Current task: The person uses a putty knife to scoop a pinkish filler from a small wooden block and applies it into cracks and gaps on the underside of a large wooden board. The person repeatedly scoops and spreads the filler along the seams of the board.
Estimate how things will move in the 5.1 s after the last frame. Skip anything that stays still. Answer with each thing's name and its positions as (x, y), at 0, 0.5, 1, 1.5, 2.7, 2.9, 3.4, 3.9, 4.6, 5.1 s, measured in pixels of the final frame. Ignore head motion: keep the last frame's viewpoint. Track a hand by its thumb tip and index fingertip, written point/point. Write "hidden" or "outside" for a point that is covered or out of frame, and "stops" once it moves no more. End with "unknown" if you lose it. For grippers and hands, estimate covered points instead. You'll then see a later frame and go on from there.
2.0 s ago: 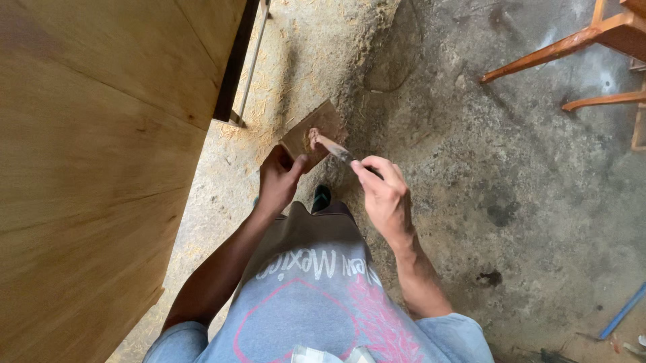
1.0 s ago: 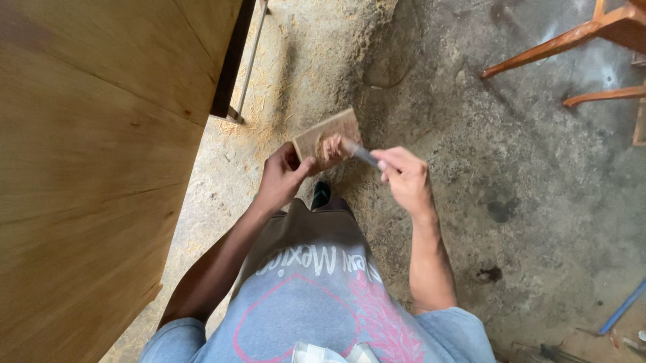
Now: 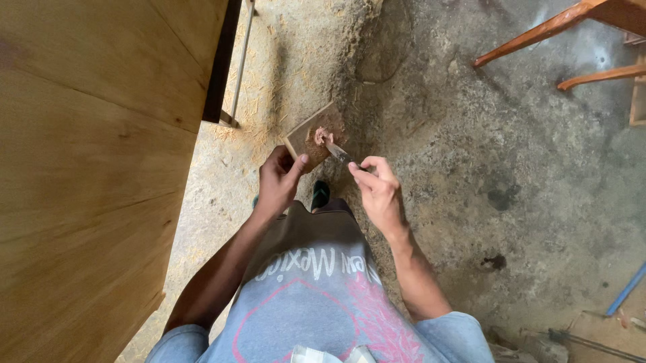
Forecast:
putty knife: (345, 158) (353, 154) (363, 146) (357, 151) (355, 154) (357, 159) (357, 156) (361, 154) (360, 154) (347, 152)
right hand: (356, 176)/(349, 165) (369, 174)/(362, 162) (377, 167)/(370, 155) (375, 168)/(368, 155) (367, 173)/(359, 157) (365, 172)/(358, 158) (369, 168)/(362, 159) (374, 174)/(369, 160) (369, 165)/(367, 153) (359, 165)/(356, 156)

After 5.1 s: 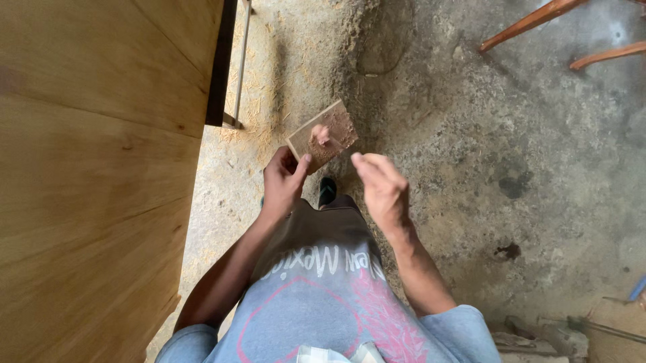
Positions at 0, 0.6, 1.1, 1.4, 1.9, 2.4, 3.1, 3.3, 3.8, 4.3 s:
small wooden block with pink filler: (322, 136) (321, 138) (326, 143) (323, 139) (315, 132) stops
putty knife: (348, 152) (347, 162) (362, 160) (367, 157) (341, 172) (356, 160) (347, 146) (355, 145) (346, 152) (354, 145)
left hand: (309, 158)/(303, 152) (305, 160)/(303, 153) (310, 163)/(308, 154) (307, 160)/(307, 154) (300, 155)/(299, 150) (303, 156)/(298, 148) (300, 155)/(298, 147) stops
right hand: (362, 165)/(357, 156) (363, 176)/(357, 167) (381, 178)/(370, 165) (383, 168)/(376, 157) (354, 182)/(350, 170) (367, 176)/(362, 165) (361, 168)/(356, 154) (373, 161)/(366, 149) (360, 168)/(353, 158) (374, 159)/(365, 148)

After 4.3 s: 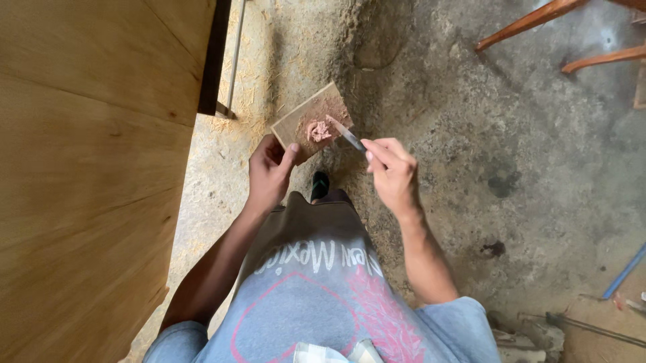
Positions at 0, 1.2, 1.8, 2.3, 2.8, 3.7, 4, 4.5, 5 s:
putty knife: (352, 139) (340, 152) (350, 151) (345, 157) (340, 155) (352, 147) stops
right hand: (372, 154)/(364, 142) (354, 171)/(349, 157) (361, 163)/(356, 154) (359, 173)/(355, 164) (355, 171)/(351, 161) (365, 163)/(359, 155) (368, 157)/(361, 144) (361, 160)/(357, 147) (360, 156)/(353, 144)

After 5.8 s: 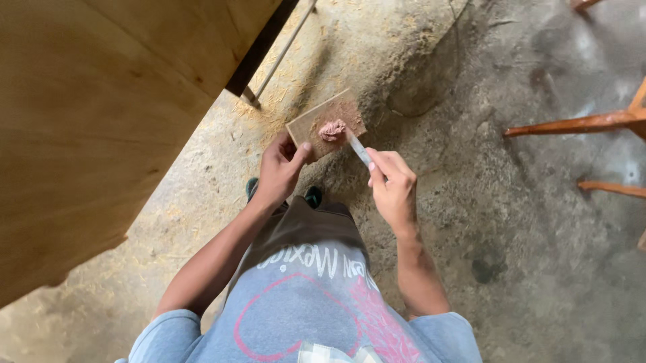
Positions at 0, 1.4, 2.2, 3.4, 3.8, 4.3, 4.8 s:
small wooden block with pink filler: (326, 125) outside (263, 13) (261, 61) (261, 50) (257, 53) (252, 43)
putty knife: (360, 151) outside outside outside outside outside outside
left hand: (307, 145)/(303, 133) (277, 25)/(272, 24) (282, 43)/(272, 46) (274, 82)/(270, 89) (276, 73)/(274, 82) (270, 74)/(267, 81) (268, 67)/(263, 74)
right hand: (373, 163)/(367, 149) outside outside outside outside outside outside

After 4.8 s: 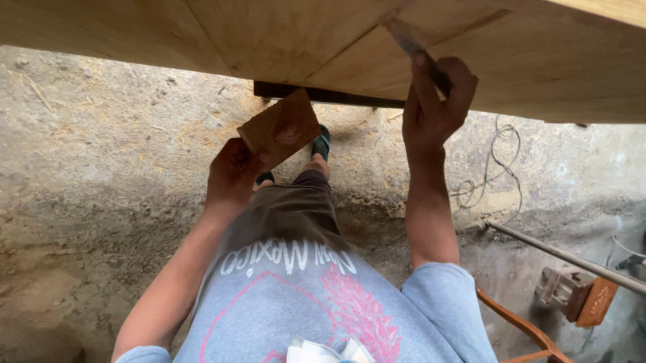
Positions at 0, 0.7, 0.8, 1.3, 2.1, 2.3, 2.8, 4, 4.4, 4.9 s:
putty knife: (416, 51) (416, 51) (401, 55) (406, 71) (410, 66) (403, 51) (401, 64) (422, 50) (401, 51) (415, 55)
left hand: (265, 158)/(259, 152) (261, 157)/(255, 153) (261, 158)/(257, 152) (255, 160)/(251, 154) (253, 152)/(250, 149) (257, 154)/(253, 149) stops
right hand: (419, 69)/(414, 58) (422, 79)/(420, 58) (402, 77)/(404, 57) (409, 83)/(408, 73) (417, 83)/(414, 70) (409, 71)/(406, 54) (405, 77)/(403, 70) (426, 69)/(420, 56) (409, 68)/(405, 54) (430, 78)/(419, 56)

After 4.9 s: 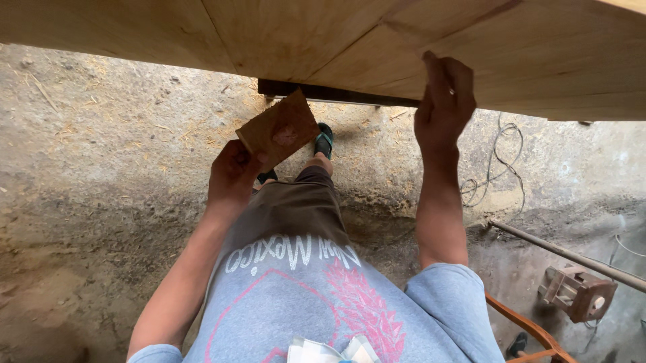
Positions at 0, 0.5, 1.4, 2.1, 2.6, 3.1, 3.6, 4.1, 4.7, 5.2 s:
small wooden block with pink filler: (279, 129) (279, 129) (272, 113) (262, 114) (269, 127) (273, 130) (269, 126) (264, 128) (258, 130) (269, 126)
putty knife: (422, 48) (452, 29) (317, 141) (375, 101) (372, 52) (392, 66) (405, 64) (372, 73) (390, 58) (395, 48)
left hand: (263, 154)/(259, 148) (262, 154)/(259, 150) (259, 151)/(254, 145) (251, 147)/(245, 145) (258, 157)/(252, 155) (263, 158)/(256, 156) (251, 160)/(245, 159) unknown
right hand: (436, 71)/(426, 49) (463, 60)/(454, 36) (336, 156)/(328, 144) (379, 110)/(375, 101) (365, 68)/(370, 56) (394, 85)/(396, 71) (398, 72)/(407, 70) (387, 100)/(388, 83) (393, 73)/(391, 58) (399, 67)/(399, 55)

